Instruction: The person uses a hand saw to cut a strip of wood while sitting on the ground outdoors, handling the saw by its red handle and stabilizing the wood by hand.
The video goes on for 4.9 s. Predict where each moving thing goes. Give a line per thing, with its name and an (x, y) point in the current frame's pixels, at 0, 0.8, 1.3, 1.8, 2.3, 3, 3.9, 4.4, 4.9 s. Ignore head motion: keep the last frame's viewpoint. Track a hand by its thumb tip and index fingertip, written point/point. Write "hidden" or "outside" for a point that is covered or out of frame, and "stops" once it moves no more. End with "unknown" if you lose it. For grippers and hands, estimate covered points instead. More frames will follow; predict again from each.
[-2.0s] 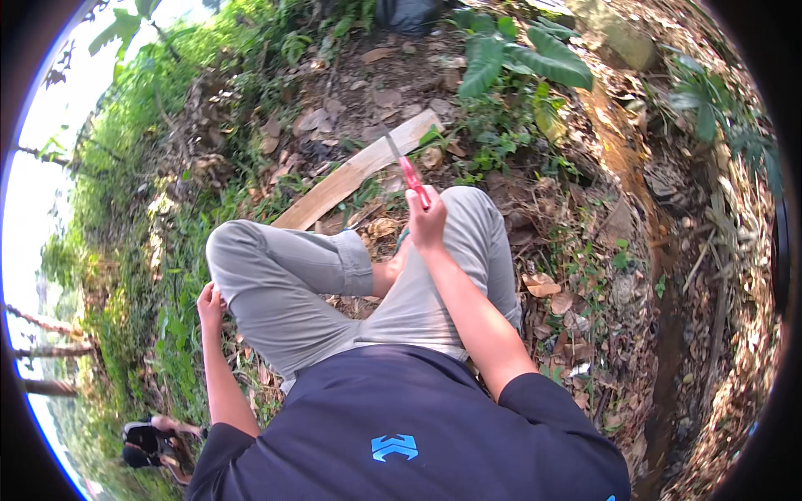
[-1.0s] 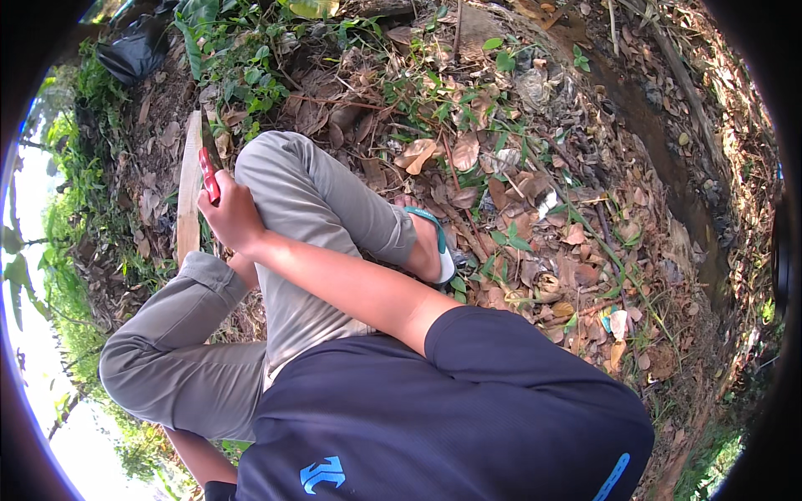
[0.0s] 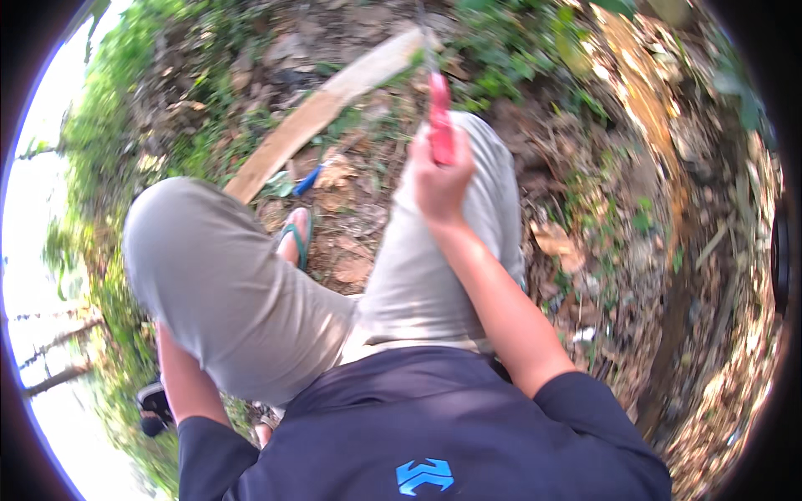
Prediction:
hand saw with red handle: (435, 75) (349, 89) (356, 113) (331, 124) (331, 124) (331, 124) (353, 119) (357, 119) (365, 125)
left hand: (206, 210)/(209, 199) (284, 148)/(283, 135) (268, 175)/(266, 164) (218, 249)/(217, 239) (265, 286)/(267, 283) (230, 263)/(232, 258) (259, 163)/(260, 151) (303, 152)/(296, 130) (300, 153)/(292, 134)
right hand: (419, 139)/(428, 137) (367, 131)/(369, 128) (362, 166)/(372, 156) (294, 238)/(285, 219) (310, 308)/(308, 302) (259, 314)/(245, 301) (393, 196)/(398, 190) (382, 204)/(388, 192) (392, 197)/(399, 182)

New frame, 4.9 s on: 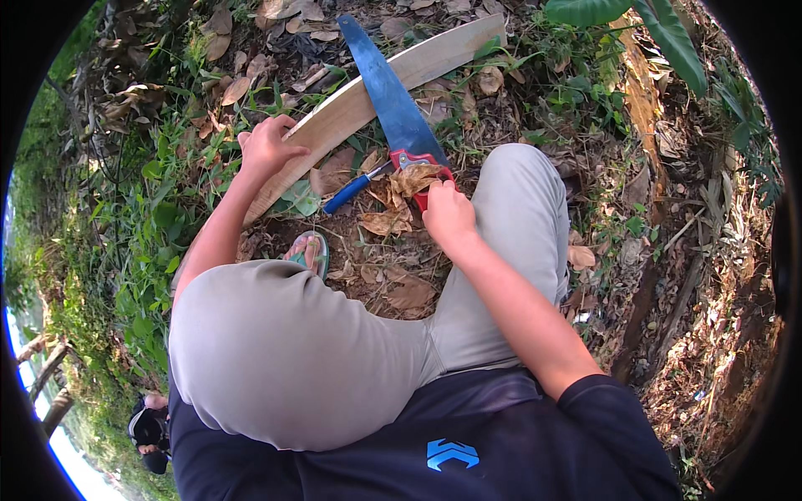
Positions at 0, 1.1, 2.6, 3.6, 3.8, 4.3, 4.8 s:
hand saw with red handle: (403, 123) (392, 113) (389, 142) (387, 141) (404, 162) (387, 130) (384, 164)
long wooden plank: (323, 128) (304, 150) stops
left hand: (307, 154)/(291, 126) (316, 159)/(300, 139) (329, 156)/(317, 139) stops
right hand: (430, 210)/(437, 192) (487, 207)/(495, 186) (457, 203)/(464, 204) (453, 203)/(461, 203) (469, 231)/(479, 229) (443, 196)/(453, 195) (443, 229)/(453, 224)

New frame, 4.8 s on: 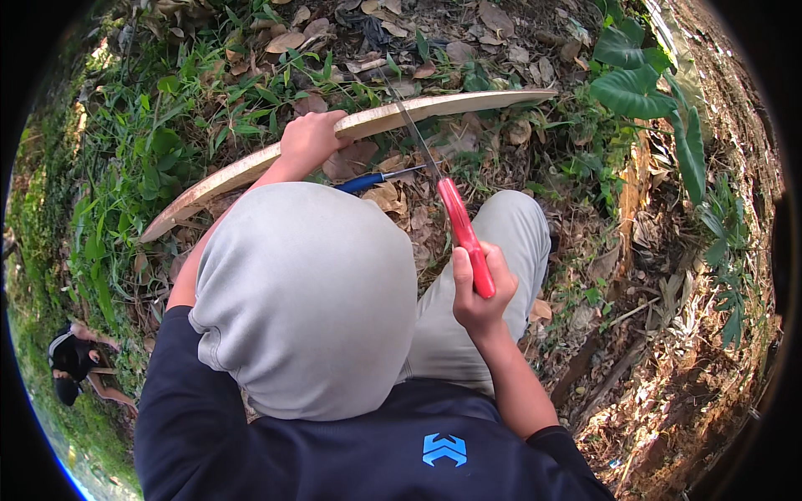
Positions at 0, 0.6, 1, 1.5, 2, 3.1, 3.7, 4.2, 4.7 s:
hand saw with red handle: (436, 174) (467, 173) (493, 195) (461, 179) (456, 185) (455, 180) (441, 134) (437, 135) (444, 155)
long wooden plank: (345, 127) (327, 134) (323, 123) (319, 129) (353, 126) (350, 122) stops
left hand: (350, 142)/(342, 119) (322, 154)/(324, 125) (296, 153)/(301, 123) (294, 147)/(309, 119) (378, 142)/(368, 110) (359, 135)/(357, 113) stops
right hand: (456, 250)/(465, 247) (477, 236)/(477, 240) (490, 256)/(491, 253) (469, 242)/(474, 240) (473, 253)/(475, 254) (470, 244)/(472, 254) (458, 194)/(462, 205) (456, 188)/(458, 200) (463, 216)/(466, 224)

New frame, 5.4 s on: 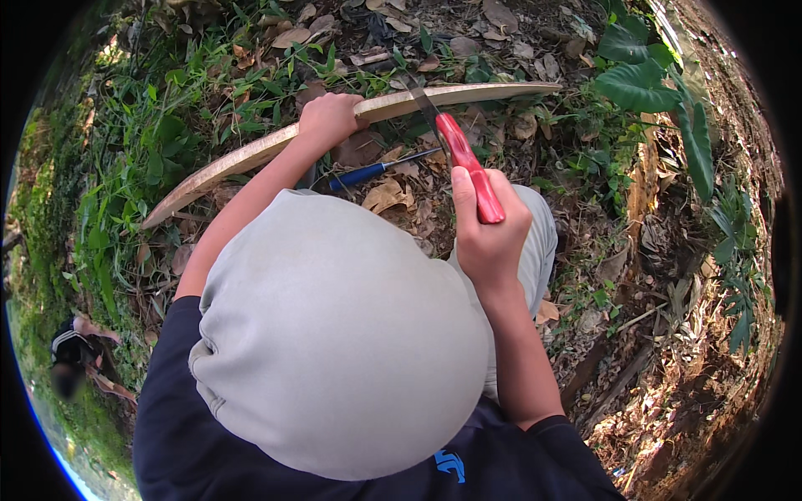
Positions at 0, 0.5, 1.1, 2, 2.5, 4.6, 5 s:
hand saw with red handle: (440, 119) (440, 138) (440, 141) (437, 129) (449, 181) (444, 133) (443, 132)
right hand: (458, 173)/(464, 191) (455, 203)/(461, 213) (453, 208)/(456, 216) (453, 197)/(453, 206) (466, 246)/(465, 246) (442, 210)/(451, 217) (454, 214)/(462, 217)

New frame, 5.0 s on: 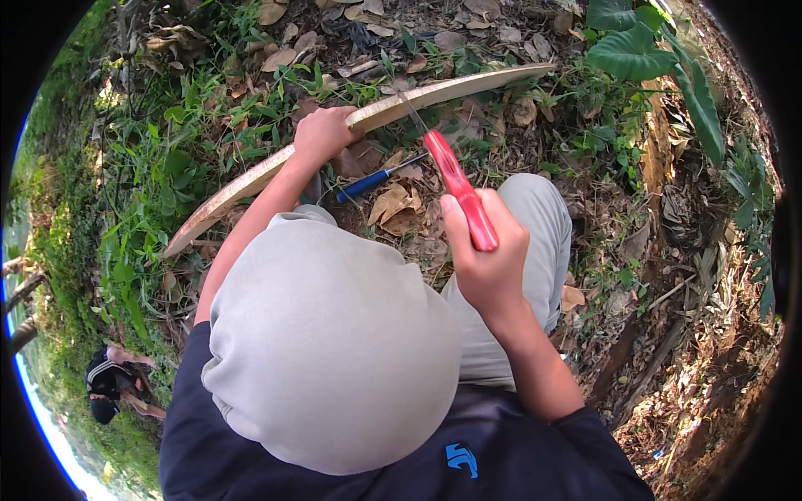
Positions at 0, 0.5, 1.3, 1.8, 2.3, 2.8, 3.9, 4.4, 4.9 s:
hand saw with red handle: (430, 135) (448, 159) (453, 142) (451, 145) (449, 137) (452, 124) (446, 156) (431, 131) (434, 147)
right hand: (451, 215)/(460, 217) (482, 228)/(485, 232) (490, 200)/(495, 212) (481, 218)/(483, 228) (490, 191)/(497, 222) (495, 150)/(501, 192) (480, 216)/(481, 234) (462, 195)/(465, 213) (465, 209)/(466, 220)

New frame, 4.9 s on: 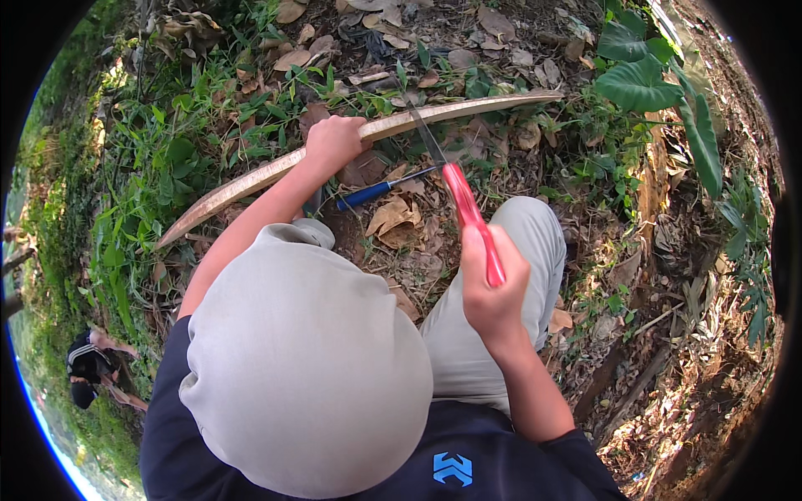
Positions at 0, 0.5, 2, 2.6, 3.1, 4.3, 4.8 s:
hand saw with red handle: (446, 165) (452, 188) (463, 187) (436, 153) (462, 175) (441, 144) (433, 132)
right hand: (470, 229)/(470, 240) (473, 247)/(470, 261) (497, 244)/(486, 263) (471, 210)/(465, 232) (507, 226)/(494, 249) (473, 190)/(474, 216) (465, 177)/(463, 203)

